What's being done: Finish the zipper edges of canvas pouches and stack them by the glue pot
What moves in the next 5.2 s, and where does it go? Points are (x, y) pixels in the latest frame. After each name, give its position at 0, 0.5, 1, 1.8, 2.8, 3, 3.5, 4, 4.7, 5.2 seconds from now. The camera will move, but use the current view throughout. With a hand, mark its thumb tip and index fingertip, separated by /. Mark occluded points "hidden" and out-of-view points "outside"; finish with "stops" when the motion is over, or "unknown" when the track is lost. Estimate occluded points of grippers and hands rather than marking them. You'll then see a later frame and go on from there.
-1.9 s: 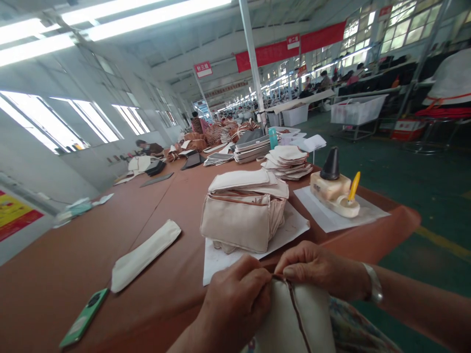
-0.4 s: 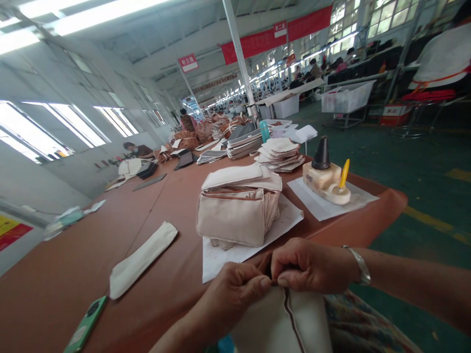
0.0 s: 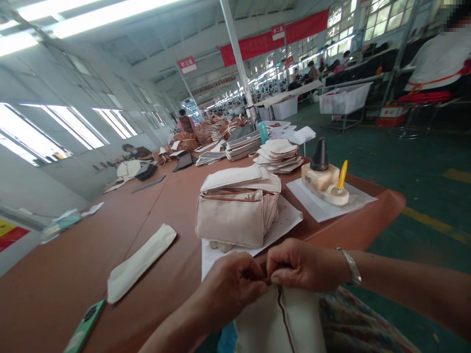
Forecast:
cream canvas pouch with brown lining: (280, 322) (281, 314) (276, 315) (269, 322) (260, 327) (268, 333) (278, 336) (286, 341) (277, 341) (274, 342)
left hand: (272, 288)/(268, 287) (269, 285)/(271, 291) (271, 285)/(274, 285) (271, 302)/(275, 312) (253, 303)/(254, 304) (250, 303)/(257, 301) (252, 293)/(257, 300) (250, 293)/(256, 299) (249, 287)/(253, 296) (256, 296)/(260, 299)
right hand: (276, 283)/(275, 285) (280, 259)/(277, 262) (282, 282)/(279, 287) (299, 315)/(300, 321) (274, 310)/(268, 301) (266, 305)/(269, 302) (266, 304)/(271, 299) (275, 306)/(275, 302) (269, 292)/(261, 291) (265, 291)/(260, 295)

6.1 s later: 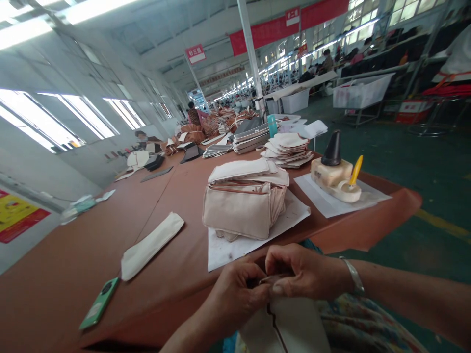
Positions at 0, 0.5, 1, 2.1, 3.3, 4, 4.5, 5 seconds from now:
cream canvas pouch with brown lining: (283, 324) (280, 320) (283, 323) (282, 320) (271, 277) (247, 145) (274, 147) (274, 147)
cream canvas pouch with brown lining: (238, 170) (238, 170) (238, 170) (238, 170) (238, 170) (238, 170) (235, 166) (226, 180)
left hand: (274, 290)/(270, 299) (256, 270)/(262, 294) (275, 289)/(269, 309) (273, 293)/(271, 306) unknown
right hand: (275, 298)/(274, 282) (269, 293)/(259, 287) (279, 294)/(270, 280) (288, 290)/(288, 289) (265, 256)/(259, 252) (259, 118)/(259, 122) (268, 157)/(268, 158) (252, 159)/(248, 159)

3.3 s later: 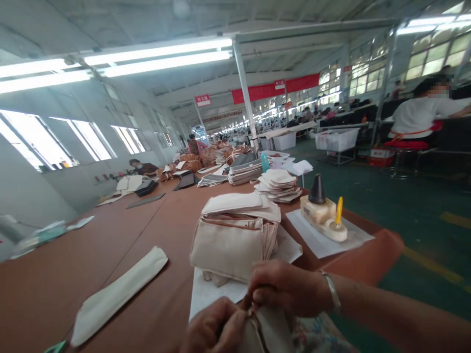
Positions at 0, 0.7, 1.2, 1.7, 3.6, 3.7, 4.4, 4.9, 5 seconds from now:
cream canvas pouch with brown lining: (266, 331) (245, 179) (269, 180) stops
cream canvas pouch with brown lining: (232, 203) (232, 203) (232, 198) (223, 212) hidden (229, 332) outside (257, 352) (257, 351)
right hand: (259, 299)/(253, 295) (256, 161)/(255, 163) (263, 192)/(264, 192) (248, 193)/(245, 192) (239, 277)/(226, 272) (234, 281)/(215, 270) (251, 323)/(256, 329) (251, 294)/(257, 310) (253, 281)/(257, 307)

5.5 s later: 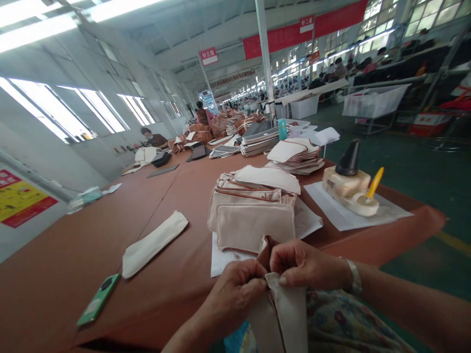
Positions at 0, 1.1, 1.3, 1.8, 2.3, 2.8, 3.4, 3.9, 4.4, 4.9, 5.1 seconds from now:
cream canvas pouch with brown lining: (278, 314) (281, 318) (280, 320) (282, 321) (284, 325) (290, 335) (296, 327) (294, 331) stops
left hand: (267, 288)/(270, 294) (260, 285)/(268, 297) (264, 282)/(266, 294) (265, 277)/(264, 292) (283, 295)/(278, 299) (287, 298)/(277, 305) (284, 303)/(270, 307) (281, 299)/(272, 307) (292, 302)/(280, 309) (279, 290)/(276, 314) (284, 299)/(271, 309)
right hand: (283, 290)/(280, 281) (271, 284)/(277, 284) (273, 281)/(278, 283) (278, 282)/(281, 282) (288, 288)/(280, 290) (300, 314)/(293, 318) (294, 285)/(304, 307) (303, 299)/(314, 310) (294, 298)/(311, 307) (294, 298)/(306, 302) (292, 298)/(305, 302)

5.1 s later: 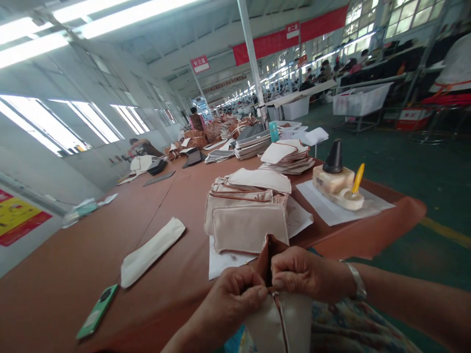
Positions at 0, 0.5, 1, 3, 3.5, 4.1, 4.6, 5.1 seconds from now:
cream canvas pouch with brown lining: (280, 318) (276, 315) (268, 317) (218, 325) (253, 255) outside (255, 333) (272, 305)
left hand: (268, 288)/(259, 300) (272, 288)/(266, 301) (272, 287)/(274, 291) (245, 246)/(242, 259) (227, 228)/(230, 237) (188, 333)/(216, 331) (251, 299)/(245, 304) (265, 280)/(257, 287)
right hand: (275, 287)/(289, 291) (275, 262)/(278, 272) (288, 291)/(279, 293) outside (202, 329)/(212, 328) (237, 343)/(243, 347) (257, 290)/(256, 286) (259, 265)/(268, 275)

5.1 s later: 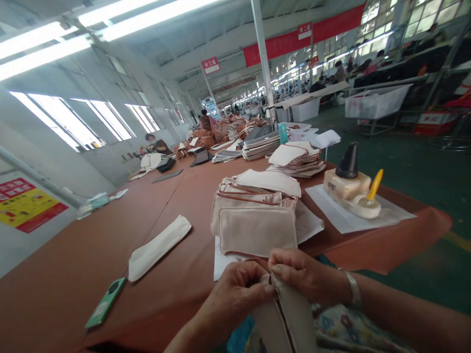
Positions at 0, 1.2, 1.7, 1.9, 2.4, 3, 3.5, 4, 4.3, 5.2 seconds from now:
cream canvas pouch with brown lining: (284, 316) (283, 308) (285, 313) (286, 318) (288, 322) (297, 323) (301, 322) (289, 322) (287, 322) (298, 322)
left hand: (276, 287)/(267, 294) (268, 273)/(270, 288) (275, 280)/(268, 290) (278, 289)/(275, 294) (281, 283)/(275, 295) (281, 290)/(274, 306) (287, 301)/(288, 295) (275, 298)/(278, 299) (272, 287)/(283, 293) (270, 292)/(277, 295)
right hand: (270, 271)/(279, 282) (276, 276)/(276, 281) (278, 277)/(272, 280) (283, 279)/(274, 286) (292, 296)/(288, 297) (298, 299)/(296, 299) (294, 294)/(298, 302) (296, 294)/(301, 300) (296, 293)/(299, 300) (295, 299)/(282, 300)

